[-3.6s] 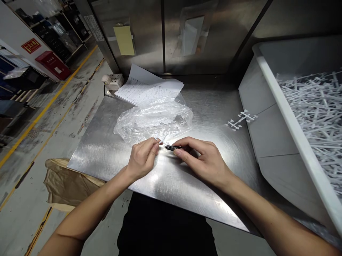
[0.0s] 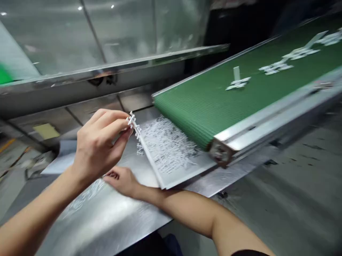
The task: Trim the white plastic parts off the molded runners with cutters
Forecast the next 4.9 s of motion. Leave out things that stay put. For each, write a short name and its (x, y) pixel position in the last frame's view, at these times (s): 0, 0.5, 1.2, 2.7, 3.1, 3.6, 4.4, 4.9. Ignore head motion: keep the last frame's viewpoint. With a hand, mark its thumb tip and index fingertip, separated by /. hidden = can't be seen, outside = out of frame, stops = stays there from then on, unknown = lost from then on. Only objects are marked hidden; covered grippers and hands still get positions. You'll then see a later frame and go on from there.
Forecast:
small metal cutters: (110, 171) (111, 169) (108, 178) (107, 181) (107, 182) (108, 181) (109, 173) (109, 177)
white plastic runner: (135, 125) (97, 178) (101, 184) (103, 186) (103, 186) (106, 185) (97, 180) (96, 180)
left hand: (134, 130)/(135, 130) (102, 181)/(103, 185) (104, 186)/(107, 186) (106, 187)/(108, 188) (105, 187)/(107, 190) (108, 187)/(110, 188) (98, 184)/(103, 189) (97, 183)/(101, 186)
right hand: (103, 178)/(105, 178) (111, 170)/(114, 169) (111, 178)/(109, 176) (108, 181)/(108, 181) (108, 181)/(108, 183) (108, 180)/(110, 183) (111, 173)/(111, 174) (110, 177)/(110, 177)

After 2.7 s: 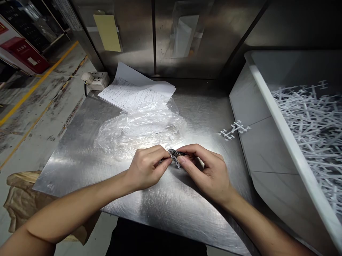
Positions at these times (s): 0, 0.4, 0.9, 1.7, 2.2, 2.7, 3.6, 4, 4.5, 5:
small metal cutters: (175, 154) (175, 154) (175, 152) (183, 145) (181, 151) (179, 149) (177, 153) (176, 152) (183, 144) (179, 148)
white plastic runner: (174, 161) (175, 161) (177, 161) (168, 148) (167, 149) (169, 147) (166, 147) (167, 149) (170, 151) (176, 162)
left hand: (170, 158)/(173, 161) (170, 158)/(171, 163) (172, 158)/(174, 161) (163, 150)/(166, 158) (162, 148)/(165, 155) (163, 148)/(165, 153) (162, 148)/(163, 153) (163, 148)/(165, 150) (165, 151)/(168, 156) (169, 160)/(172, 166)
right hand: (179, 155)/(177, 154) (178, 155)/(176, 155) (178, 152)/(176, 155) (187, 147)/(185, 147) (184, 152)/(183, 151) (182, 149)/(181, 151) (180, 156)/(179, 153) (179, 153)/(179, 156) (187, 145)/(185, 146) (183, 150)/(180, 149)

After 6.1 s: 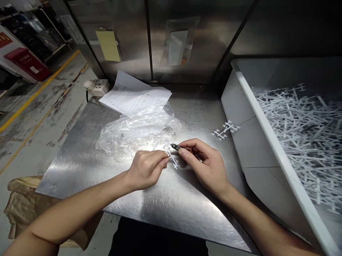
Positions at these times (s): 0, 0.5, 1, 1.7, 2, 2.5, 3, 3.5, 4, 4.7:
small metal cutters: (176, 147) (172, 153) (172, 154) (178, 146) (179, 145) (177, 147) (175, 150) (173, 150) (176, 150) (173, 153)
white plastic runner: (172, 157) (172, 160) (173, 161) (166, 150) (167, 149) (166, 146) (165, 149) stops
left hand: (166, 158)/(167, 165) (165, 159)/(167, 165) (167, 159)/(166, 166) (162, 151)/(167, 153) (165, 150)/(167, 150) (161, 147)/(162, 152) (161, 149)/(162, 155) (161, 150)/(162, 156) (161, 149)/(160, 155) (160, 150)/(159, 155)
right hand: (179, 149)/(178, 150) (176, 155)/(174, 155) (175, 154)/(173, 154) (183, 147)/(180, 147) (184, 146)/(181, 145) (181, 148)/(179, 148) (178, 151)/(177, 150) (176, 149)/(175, 152) (180, 149)/(178, 151) (176, 153)/(174, 152)

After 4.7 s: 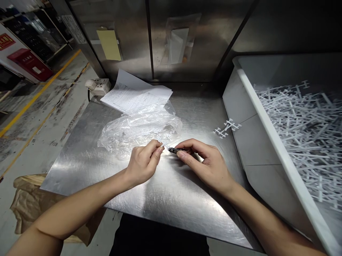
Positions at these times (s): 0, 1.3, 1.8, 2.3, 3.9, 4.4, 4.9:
small metal cutters: (174, 151) (188, 136) (185, 138) (181, 141) hidden hidden (184, 133)
white plastic runner: (165, 148) (164, 156) (34, 206) hidden hidden hidden hidden
left hand: (161, 148)/(161, 153) (159, 162)/(165, 164) (32, 215)/(43, 203) (75, 217)/(75, 214) unknown
right hand: (177, 151)/(175, 150) (190, 137)/(189, 139) unknown

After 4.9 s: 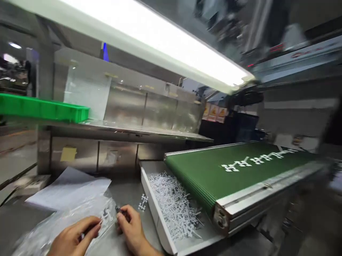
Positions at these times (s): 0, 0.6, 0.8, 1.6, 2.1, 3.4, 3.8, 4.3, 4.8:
small metal cutters: (119, 210) (117, 212) (114, 217) (112, 223) (111, 223) (110, 228) stops
white plastic runner: (154, 184) (104, 225) (105, 232) (108, 235) (108, 235) (108, 240) (108, 240) (107, 240) (110, 240)
right hand: (117, 212)/(118, 213) (115, 218)/(115, 218) (115, 220)/(113, 221) (113, 224)/(111, 224) (113, 225)/(111, 223) (112, 226)/(110, 235) (112, 227)/(109, 230) (110, 230)/(108, 232) (111, 226)/(109, 235)

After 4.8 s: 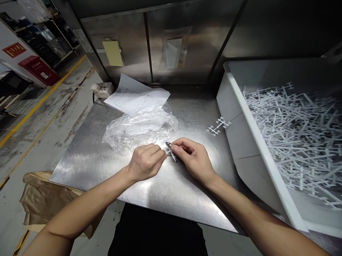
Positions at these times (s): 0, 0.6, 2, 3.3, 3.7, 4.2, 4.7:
small metal cutters: (169, 145) (173, 140) (170, 146) (174, 139) (173, 141) (172, 142) (170, 144)
white plastic runner: (171, 153) (163, 141) (161, 144) (166, 146) (170, 153) stops
left hand: (165, 154)/(164, 158) (156, 144)/(159, 147) (156, 145)/(158, 148) (160, 148)/(163, 150) (162, 152)/(165, 155) (161, 152)/(165, 156) (163, 154)/(165, 156)
right hand: (171, 145)/(170, 150) (176, 142)/(172, 142) (171, 147)/(169, 148) (176, 141)/(174, 142) (174, 144)/(172, 143) (173, 145)/(172, 144) (173, 145)/(170, 147)

